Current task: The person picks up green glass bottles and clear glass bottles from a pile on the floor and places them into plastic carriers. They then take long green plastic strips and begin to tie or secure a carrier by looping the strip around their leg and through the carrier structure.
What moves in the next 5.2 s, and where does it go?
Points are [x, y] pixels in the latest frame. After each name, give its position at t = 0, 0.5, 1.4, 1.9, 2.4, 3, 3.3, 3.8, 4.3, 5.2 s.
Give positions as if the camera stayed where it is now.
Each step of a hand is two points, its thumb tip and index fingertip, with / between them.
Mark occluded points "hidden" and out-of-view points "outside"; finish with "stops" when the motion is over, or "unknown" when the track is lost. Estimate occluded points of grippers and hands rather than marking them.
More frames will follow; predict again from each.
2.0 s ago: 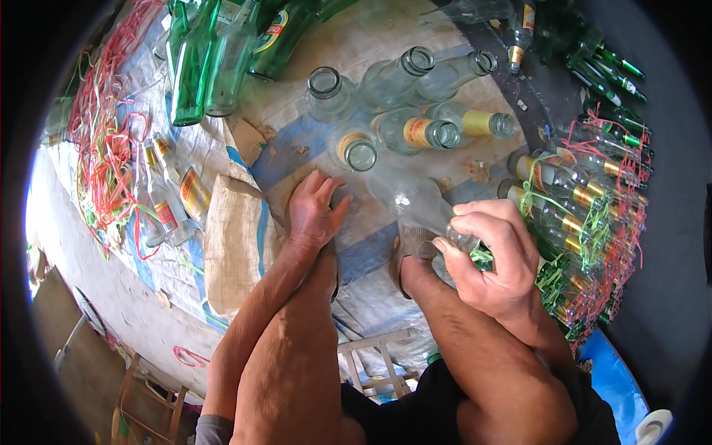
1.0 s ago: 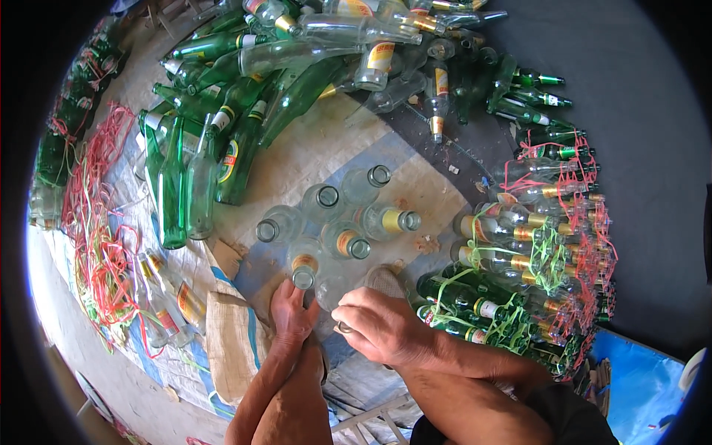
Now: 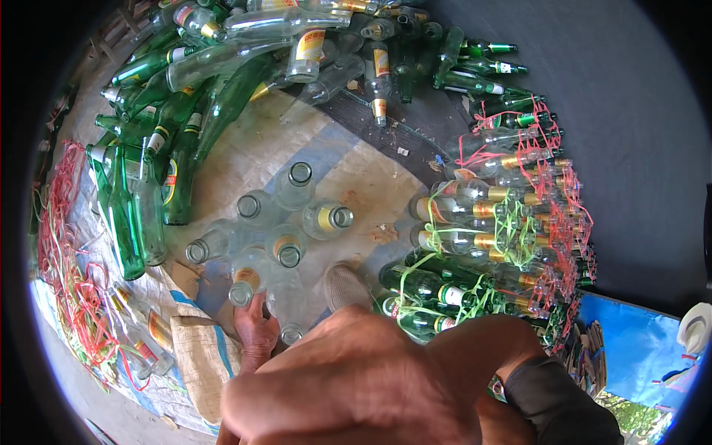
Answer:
clear glass bottle: [278, 24] [278, 24] [278, 24] [273, 23] [279, 20] [305, 22] [316, 27] [330, 33] [388, 82] [326, 279]
right hand: outside outside [341, 14]/[339, 26] [334, 10]/[332, 19] [339, 3]/[339, 12] [383, 19]/[377, 29] [396, 29]/[390, 39] [411, 39]/[403, 49] [489, 91]/[482, 89] [371, 280]/[377, 263]

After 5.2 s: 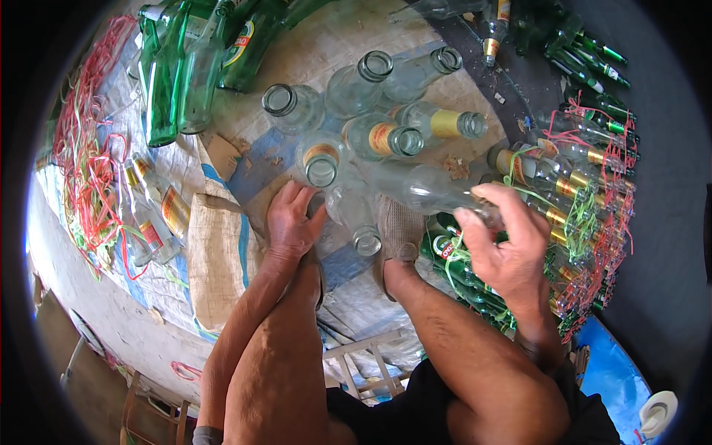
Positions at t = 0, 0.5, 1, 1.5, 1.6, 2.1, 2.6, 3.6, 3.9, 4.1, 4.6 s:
clear glass bottle: [423, 189] [411, 186] [406, 186] [414, 189] stops
clear bottle with orange label and gold neck: hidden hidden hidden hidden hidden hidden outside outside outside [564, 1] [524, 168]
left hand: [323, 205]/[318, 191] [324, 205]/[317, 190] [324, 206]/[318, 192] [322, 207]/[318, 196] [322, 208]/[319, 196] [321, 211]/[311, 206] [328, 218]/[312, 196] [319, 214]/[314, 197] [321, 209]/[314, 201] [320, 204]/[313, 197] [319, 204]/[317, 192]
right hand: [463, 209]/[478, 193] [427, 211]/[443, 185] [415, 216]/[432, 183] [413, 220]/[429, 186] [414, 227]/[430, 187] [505, 24]/[494, 32] outside outside outside [591, 37]/[599, 32] [550, 194]/[561, 188]

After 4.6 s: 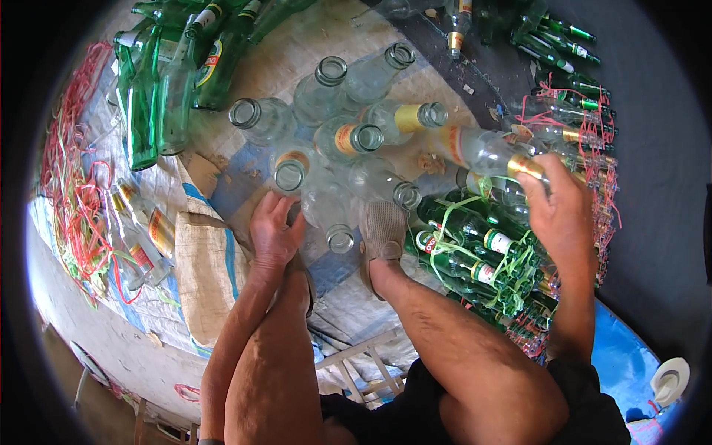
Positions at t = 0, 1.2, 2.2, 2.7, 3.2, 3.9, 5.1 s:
clear bottle with orange label and gold neck: [489, 150] [413, 158] [418, 167] stops
clear glass bottle: outside outside outside outside outside outside [453, 166]
left hand: [300, 212]/[296, 200] [299, 213]/[295, 199] [300, 217]/[290, 215] [303, 220]/[295, 209] [301, 221]/[298, 208] [298, 215]/[295, 204] [288, 350]/[286, 344]
right hand: [524, 174]/[534, 168] [431, 176]/[451, 158] [459, 95]/[459, 78] outside outside outside [503, 145]/[513, 125]

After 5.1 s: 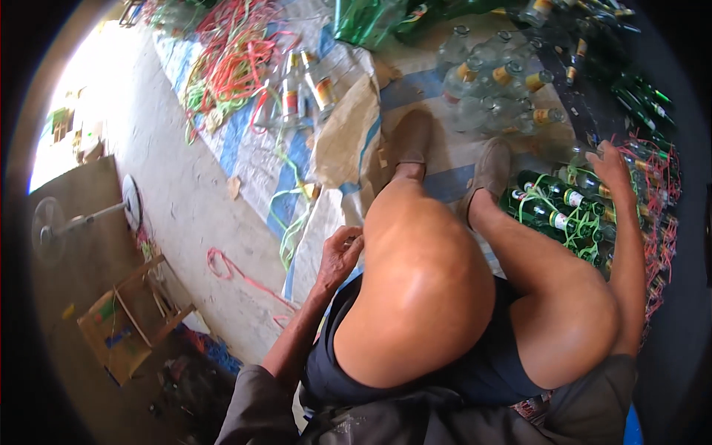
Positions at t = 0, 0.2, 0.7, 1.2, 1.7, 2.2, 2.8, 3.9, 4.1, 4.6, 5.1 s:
clear glass bottle: [551, 148] [553, 150] [574, 159] hidden hidden hidden hidden hidden hidden hidden hidden
long green plastic strip: [291, 211] [291, 211] [291, 211] [283, 203] [278, 205] [265, 226] [232, 412] outside outside outside outside
left hand: [362, 239]/[363, 236] [351, 251]/[351, 247] [315, 243]/[313, 237] [305, 227]/[307, 219] [307, 231]/[308, 225] [298, 259]/[296, 255] [314, 355]/[319, 337] [372, 357]/[371, 361] [348, 322]/[346, 320] [339, 293]/[336, 291] [325, 280]/[329, 276]
right hand: [589, 155]/[599, 145] [588, 152]/[599, 138] [603, 175]/[617, 156] [591, 214]/[599, 204] [586, 218]/[592, 210] [612, 222]/[613, 214] [506, 408]/[533, 369] outside outside outside outside

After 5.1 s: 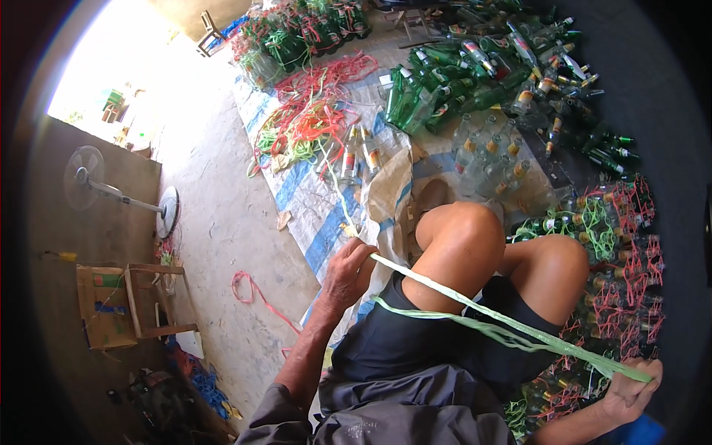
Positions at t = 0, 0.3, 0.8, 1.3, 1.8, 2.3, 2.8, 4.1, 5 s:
long green plastic strip: [489, 315] [489, 331] [487, 339] [489, 283] [455, 260] [489, 280] [515, 308] [495, 319] [530, 302]
left hand: [368, 259]/[373, 255] [353, 274]/[357, 272] [328, 292]/[331, 290] [377, 306]/[372, 307] [414, 333]/[413, 325] [419, 329]/[425, 317] [357, 282]/[360, 279] [382, 287]/[385, 282] [333, 277]/[338, 275]
right hand: [656, 381]/[641, 385] [671, 371]/[657, 383] [688, 349]/[682, 353] [495, 335]/[504, 297] [431, 336]/[432, 310] [452, 321]/[448, 320] [664, 312]/[652, 326] [520, 328]/[508, 345] [661, 319]/[651, 325]

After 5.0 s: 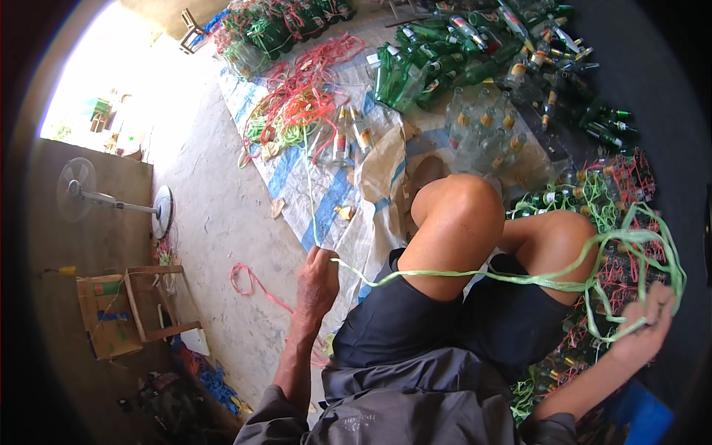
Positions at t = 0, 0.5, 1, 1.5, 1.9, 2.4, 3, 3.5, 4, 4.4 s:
long green plastic strip: [534, 279] [430, 238] [429, 244] [442, 237] [421, 201] [439, 213] [517, 238] [539, 239] [533, 261] [515, 275]
left hand: [330, 263]/[335, 260] [359, 257]/[364, 255] [351, 230]/[361, 227] [309, 174]/[315, 170] [226, 40]/[232, 35] [263, 96]/[269, 97] [266, 165]/[275, 160] [276, 166]/[284, 161] [282, 186]/[289, 181] [271, 205]/[275, 203]
right hand: [668, 298]/[658, 304] [399, 278]/[405, 272] [416, 276]/[418, 284] [444, 262]/[442, 255] [423, 247]/[424, 222] [442, 251]/[438, 231] [618, 282]/[609, 287] [691, 326]/[686, 327] unknown

